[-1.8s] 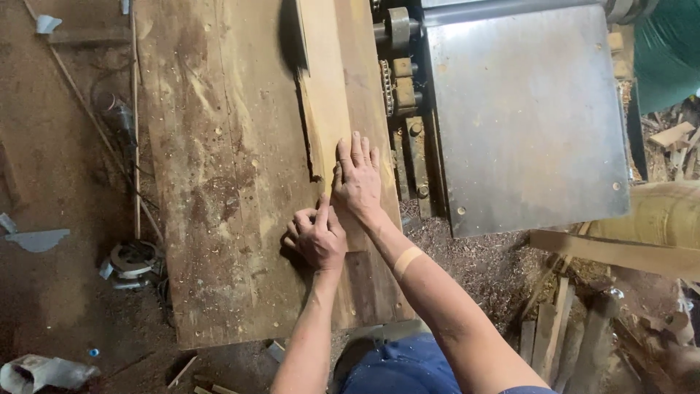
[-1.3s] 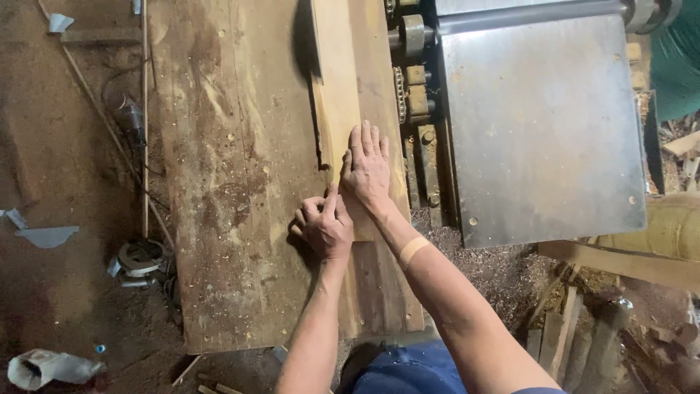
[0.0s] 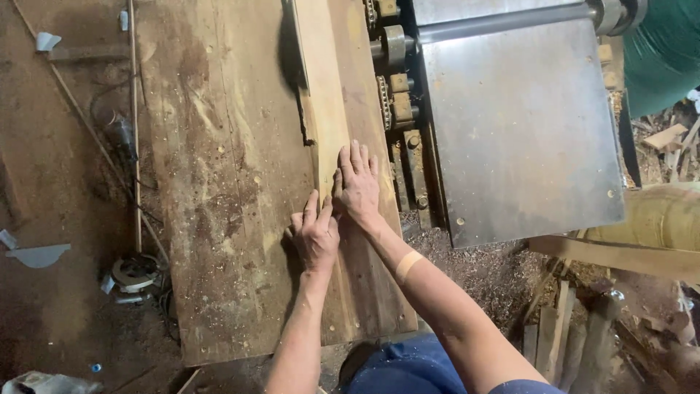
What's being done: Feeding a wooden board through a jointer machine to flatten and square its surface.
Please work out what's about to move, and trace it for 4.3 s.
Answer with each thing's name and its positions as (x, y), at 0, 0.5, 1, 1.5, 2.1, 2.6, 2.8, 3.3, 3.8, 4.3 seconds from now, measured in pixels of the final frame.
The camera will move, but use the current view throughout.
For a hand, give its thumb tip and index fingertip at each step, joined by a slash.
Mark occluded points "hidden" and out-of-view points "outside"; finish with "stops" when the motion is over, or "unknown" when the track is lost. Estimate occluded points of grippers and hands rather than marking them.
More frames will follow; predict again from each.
long pale wooden board: (323, 85) (322, 80) (321, 73) (321, 67) (318, 56) (317, 46) (316, 41) (315, 30) (312, 17) (312, 10)
left hand: (327, 215)/(330, 199) (328, 206)/(326, 186) (329, 201)/(323, 180) (333, 244)/(325, 230) (328, 266)/(322, 251) (327, 264)/(323, 250) (328, 261)/(323, 248) (327, 258)/(324, 245) stops
right hand: (337, 170)/(342, 146) (334, 155)/(339, 132) (332, 143)/(337, 121) (331, 128)/(335, 106) (328, 111)/(333, 88) (326, 99)/(331, 75) (324, 91)/(329, 67) (322, 70)/(327, 49) (320, 54)/(323, 32) (323, 65)/(326, 43)

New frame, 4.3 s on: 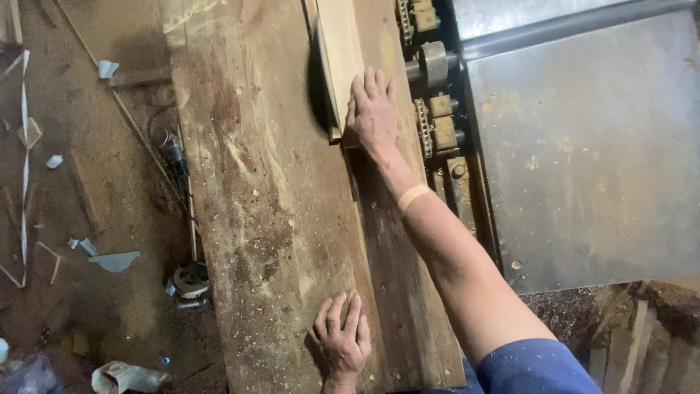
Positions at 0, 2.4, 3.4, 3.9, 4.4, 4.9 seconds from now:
long pale wooden board: (340, 42) (321, 309) outside outside outside (601, 389)
left hand: (363, 313)/(357, 296) outside outside outside outside outside
right hand: (354, 98)/(356, 75) (375, 368)/(375, 332) outside (607, 333)/(556, 332) outside outside

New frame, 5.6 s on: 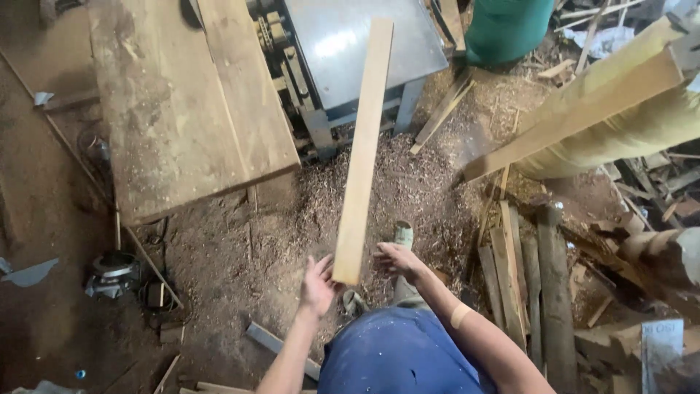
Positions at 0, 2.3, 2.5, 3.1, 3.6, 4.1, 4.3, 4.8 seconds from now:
long pale wooden board: (365, 148) (312, 26) (309, 38) (301, 15) outside outside outside outside
right hand: (378, 244)/(375, 246) (304, 19)/outside (302, 21)/outside (294, 7)/outside outside outside outside outside

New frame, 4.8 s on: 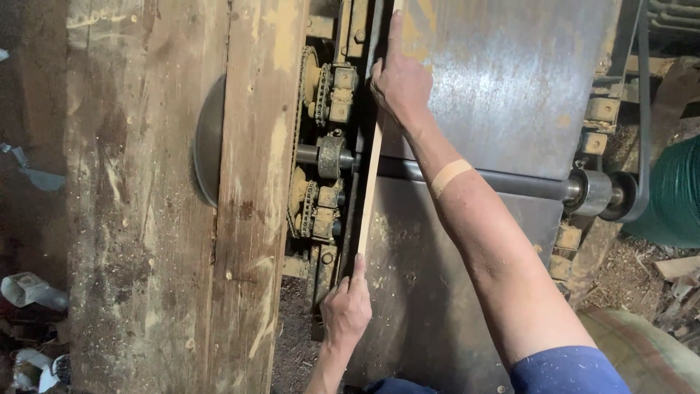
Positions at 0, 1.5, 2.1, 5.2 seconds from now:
long pale wooden board: (384, 90) (432, 117) outside (351, 316)
left hand: (365, 281)/(357, 258) (409, 284)/(382, 229) outside outside
right hand: (385, 62)/(400, 15) (459, 269)/(445, 260) outside (341, 339)/(354, 314)

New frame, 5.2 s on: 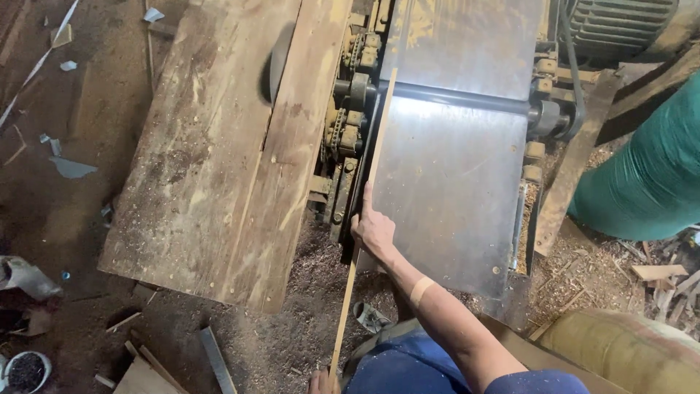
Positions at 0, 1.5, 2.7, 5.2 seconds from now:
long pale wooden board: (364, 213) (386, 93) outside (376, 146)
left hand: (334, 373)/(329, 370) (362, 246)/(350, 224) (389, 78)/(392, 51) (343, 305)/(345, 289)
right hand: (358, 215)/(372, 182) (382, 103)/(392, 69) (421, 206)/(424, 187) (369, 150)/(382, 118)

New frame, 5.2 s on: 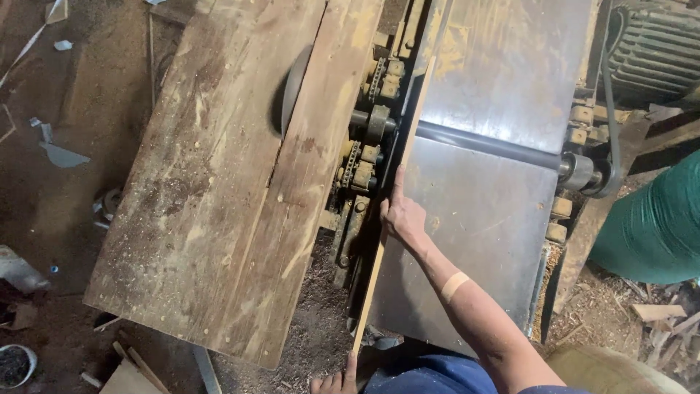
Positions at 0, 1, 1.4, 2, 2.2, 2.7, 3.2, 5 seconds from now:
long pale wooden board: (394, 197) (413, 124) (419, 103) (426, 75) (431, 62) (440, 32) (443, 16) (566, 135)
left hand: (347, 370)/(351, 352) (370, 293)/(375, 268) (378, 273)/(381, 246) (384, 239)/(389, 213) (390, 224)/(396, 195) (400, 179)/(407, 151) (407, 152)/(414, 122) (359, 297)/(342, 274)
right hand: (386, 199)/(403, 167) (386, 185)/(406, 157) (386, 194)/(405, 165) (394, 166)/(413, 133) (400, 155)/(415, 121) (412, 118)/(427, 83) (416, 91)/(433, 55) (492, 219)/(483, 195)

